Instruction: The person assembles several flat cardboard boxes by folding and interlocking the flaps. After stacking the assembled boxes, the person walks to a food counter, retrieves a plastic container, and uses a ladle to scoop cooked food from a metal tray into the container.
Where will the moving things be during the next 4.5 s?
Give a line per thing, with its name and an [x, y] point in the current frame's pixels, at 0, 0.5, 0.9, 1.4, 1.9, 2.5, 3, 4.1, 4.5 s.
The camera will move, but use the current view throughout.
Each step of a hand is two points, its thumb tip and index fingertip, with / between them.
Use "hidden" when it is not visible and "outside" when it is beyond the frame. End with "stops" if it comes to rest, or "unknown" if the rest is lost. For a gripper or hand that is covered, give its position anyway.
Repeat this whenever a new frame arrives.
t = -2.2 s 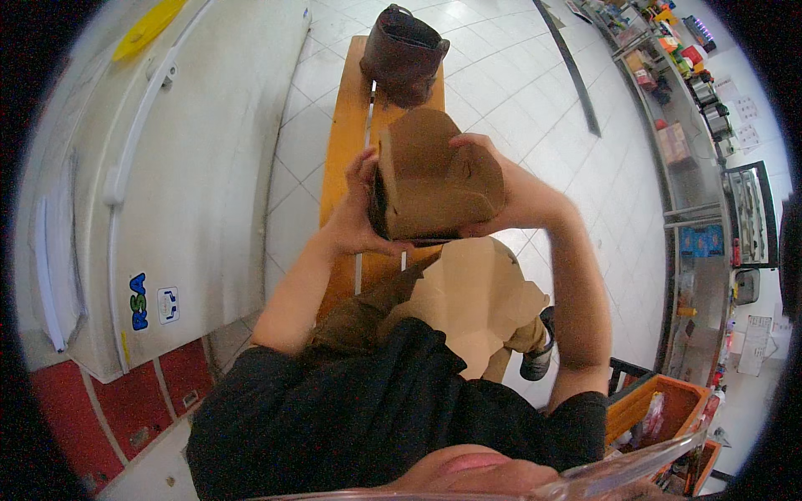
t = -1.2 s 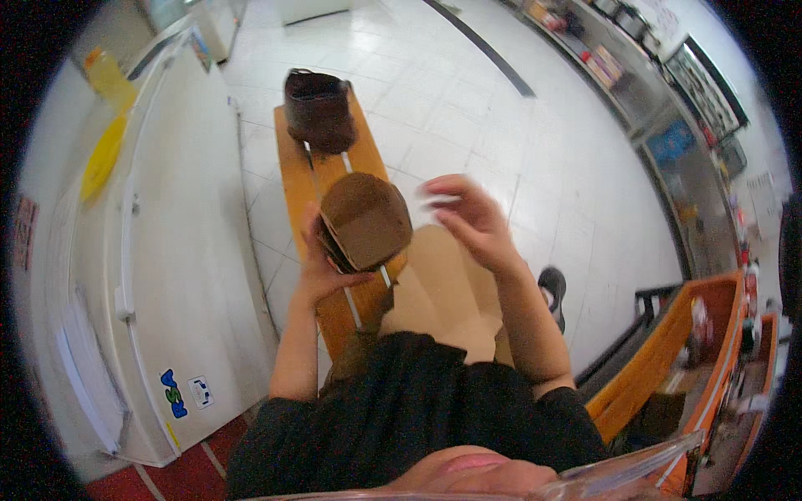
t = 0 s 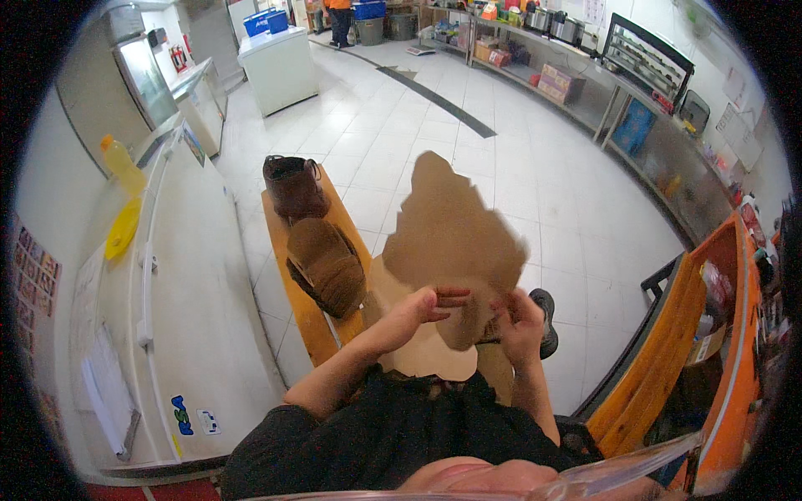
brown cardboard takeout box: [451, 248] [427, 269] [441, 278] [460, 275] [456, 296] [445, 360] [459, 330] [452, 325] [447, 355]
left hand: [431, 287]/[461, 292] [465, 314]/[461, 300] [460, 310]/[466, 301] [475, 312]/[469, 296] [469, 349]/[469, 326] [452, 361]/[456, 356] [466, 337]/[466, 318] [443, 360]/[460, 322] [457, 367]/[467, 357]
right hand: [499, 300]/[498, 287] [505, 300]/[515, 281] [489, 306]/[495, 288] [502, 317]/[516, 317] [481, 342]/[503, 300] [466, 348]/[469, 330] [503, 321]/[489, 310] [472, 356]/[476, 323] [469, 352]/[474, 338]

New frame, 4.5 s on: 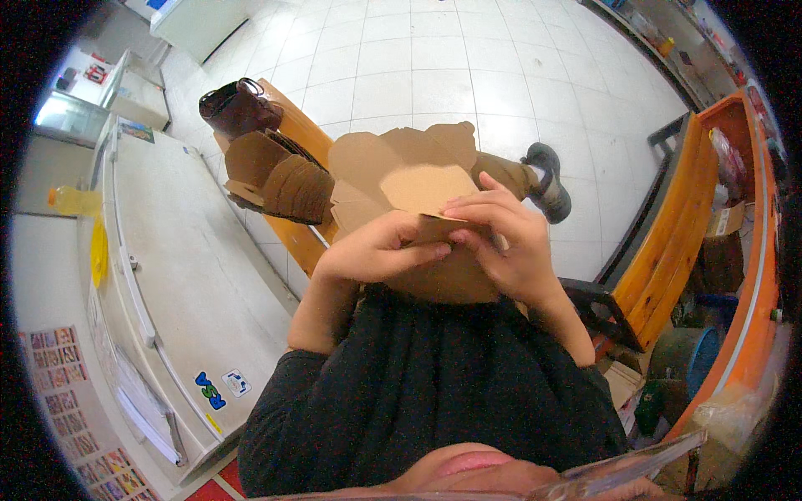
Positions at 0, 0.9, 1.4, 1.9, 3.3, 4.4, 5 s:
brown cardboard takeout box: [436, 238] [417, 197] [431, 250] [435, 227] [247, 135] [272, 156] [279, 163]
stack of nested cardboard boxes: [288, 187] [288, 187] [288, 187] [288, 187] [288, 187] [289, 190] [286, 203]
left hand: [443, 257]/[456, 238] [414, 235]/[422, 187] [428, 256]/[443, 227] [428, 219]/[430, 195] [168, 274]/[171, 175] [318, 207]/[248, 176] [314, 215]/[256, 186]
right hand: [455, 233]/[457, 213] [471, 261]/[491, 183] [454, 239]/[451, 204] [485, 198]/[472, 174] [279, 180]/[254, 98] [257, 148]/[265, 146] [288, 187]/[265, 177]

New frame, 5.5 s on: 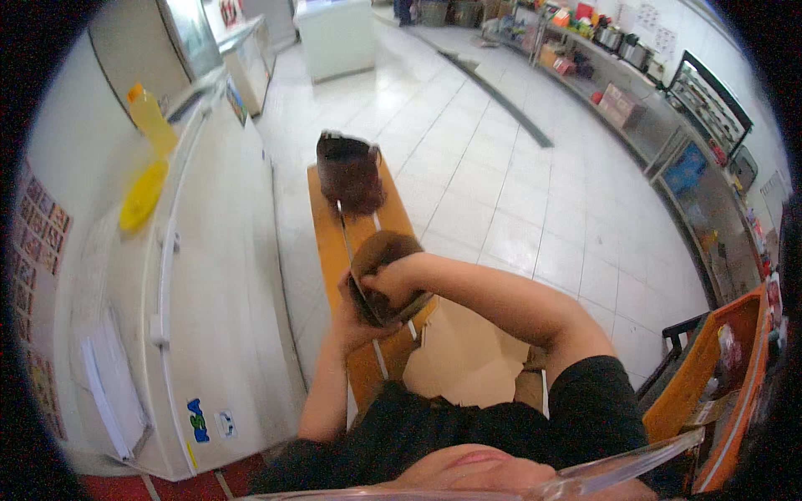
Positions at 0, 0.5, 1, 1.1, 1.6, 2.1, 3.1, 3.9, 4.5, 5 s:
brown cardboard takeout box: [466, 357] [466, 357] [496, 348] [485, 355] [591, 354] [527, 339] [539, 373] [530, 425] [548, 419] [538, 430]
stack of nested cardboard boxes: [376, 296] [393, 297] stops
left hand: [396, 327]/[353, 270] [435, 388]/[439, 362] [455, 394]/[462, 369] [458, 393]/[461, 374] [557, 396]/[570, 378] [520, 364]/[537, 364] [529, 397]/[520, 372] [497, 419]/[522, 397] [521, 410]/[529, 378] [519, 422]/[527, 391]
right hand: [393, 303]/[372, 291] [497, 367]/[515, 356] [531, 355]/[541, 353] [527, 360]/[534, 356] [601, 366]/[601, 358] [577, 362]/[581, 350] [540, 394]/[564, 378] [547, 403]/[547, 386] [570, 404]/[570, 396] [561, 425]/[561, 410]

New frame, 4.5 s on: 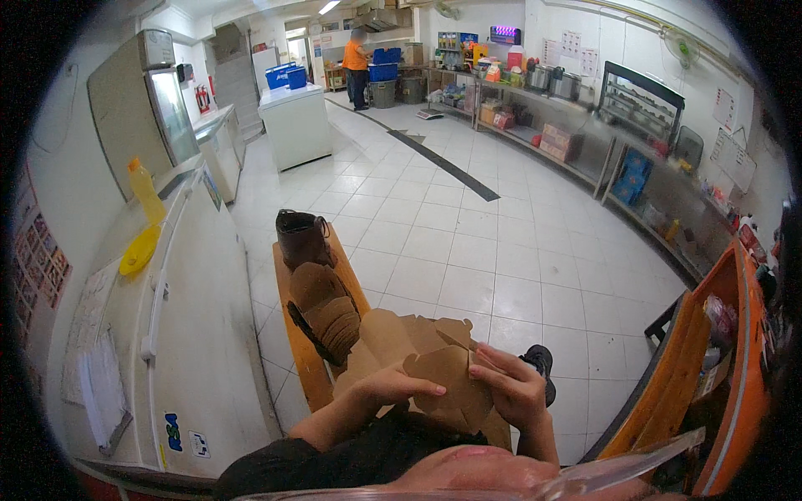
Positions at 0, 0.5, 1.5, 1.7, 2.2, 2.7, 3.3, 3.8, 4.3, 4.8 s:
brown cardboard takeout box: [449, 382] [435, 390] [450, 368] [441, 370] [442, 330] [433, 341] [439, 345] [430, 347] [423, 357] [421, 362]
left hand: [440, 393]/[448, 368] [433, 398]/[440, 373] [412, 400]/[438, 377] [416, 396]/[438, 373] [445, 369]/[439, 347] [436, 374]/[443, 359] [446, 380]/[431, 344] [446, 376]/[433, 343] [426, 396]/[424, 354] [420, 394]/[422, 381]
right hand: [484, 378]/[474, 365] [475, 394]/[466, 377] [457, 373]/[465, 337] [455, 373]/[456, 362] [461, 369]/[479, 361] [460, 382]/[482, 368] [445, 387]/[477, 375] [467, 384]/[482, 389] [447, 405]/[469, 353] [444, 390]/[455, 352]

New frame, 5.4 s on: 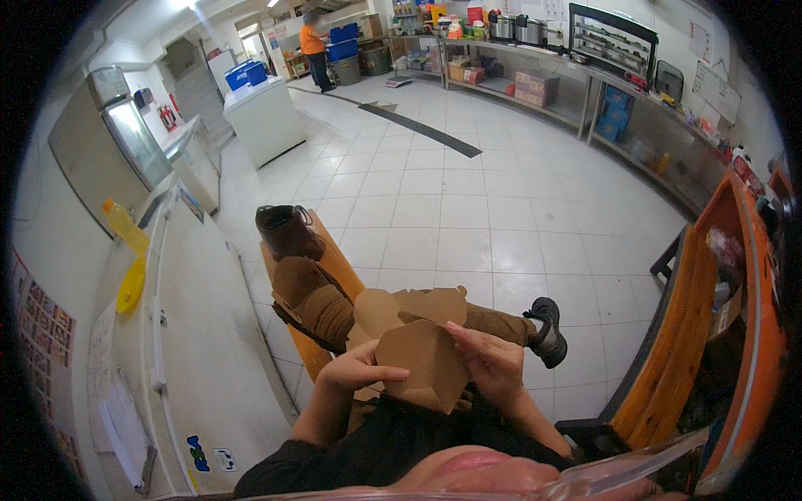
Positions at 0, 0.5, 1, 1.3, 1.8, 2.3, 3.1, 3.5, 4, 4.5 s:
brown cardboard takeout box: [421, 363] [422, 372] [383, 362] [348, 364] [277, 271] [313, 267] [323, 287] [329, 292] [303, 286] [303, 286]
flat brown cardboard box blank: [401, 313] [401, 313] [401, 313] [401, 313] [401, 313] [401, 313] [401, 313] [401, 313] [401, 313] [425, 335]
left hand: [399, 371]/[412, 348] [415, 379]/[423, 349] [386, 395]/[397, 375] [362, 395]/[375, 375] [282, 332]/[258, 297] [339, 325]/[280, 286] [337, 333]/[289, 289] [336, 331]/[286, 291] [407, 389]/[398, 358] [429, 380]/[423, 361]
right hand: [459, 350]/[452, 335] [457, 376]/[446, 361] [444, 375]/[425, 330] [405, 388]/[373, 345] [306, 303]/[284, 244] [333, 284]/[315, 237] [328, 311]/[313, 307] [337, 321]/[315, 312] [467, 354]/[485, 333] [478, 339]/[480, 336]

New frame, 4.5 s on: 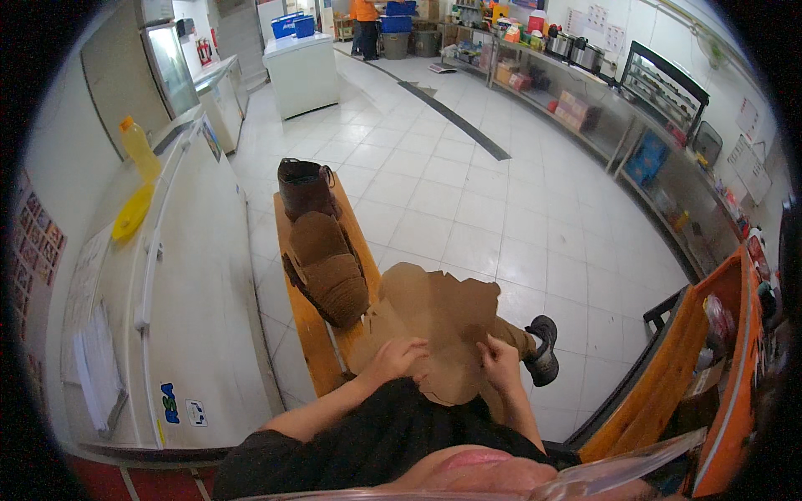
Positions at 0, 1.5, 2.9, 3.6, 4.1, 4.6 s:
flat brown cardboard box blank: [434, 328] [514, 302] [664, 217] [744, 318] [755, 301] [755, 301]
left hand: [426, 373]/[424, 353] [437, 347]/[442, 310] [648, 200]/[641, 200] [702, 225]/[700, 230] [715, 229]/[713, 232] [722, 235]/[721, 238]
right hand: [481, 342]/[483, 340] [543, 336]/[538, 342] [680, 241]/[678, 245] [741, 345]/[749, 355] [763, 317]/[767, 321] [761, 312]/[769, 325]

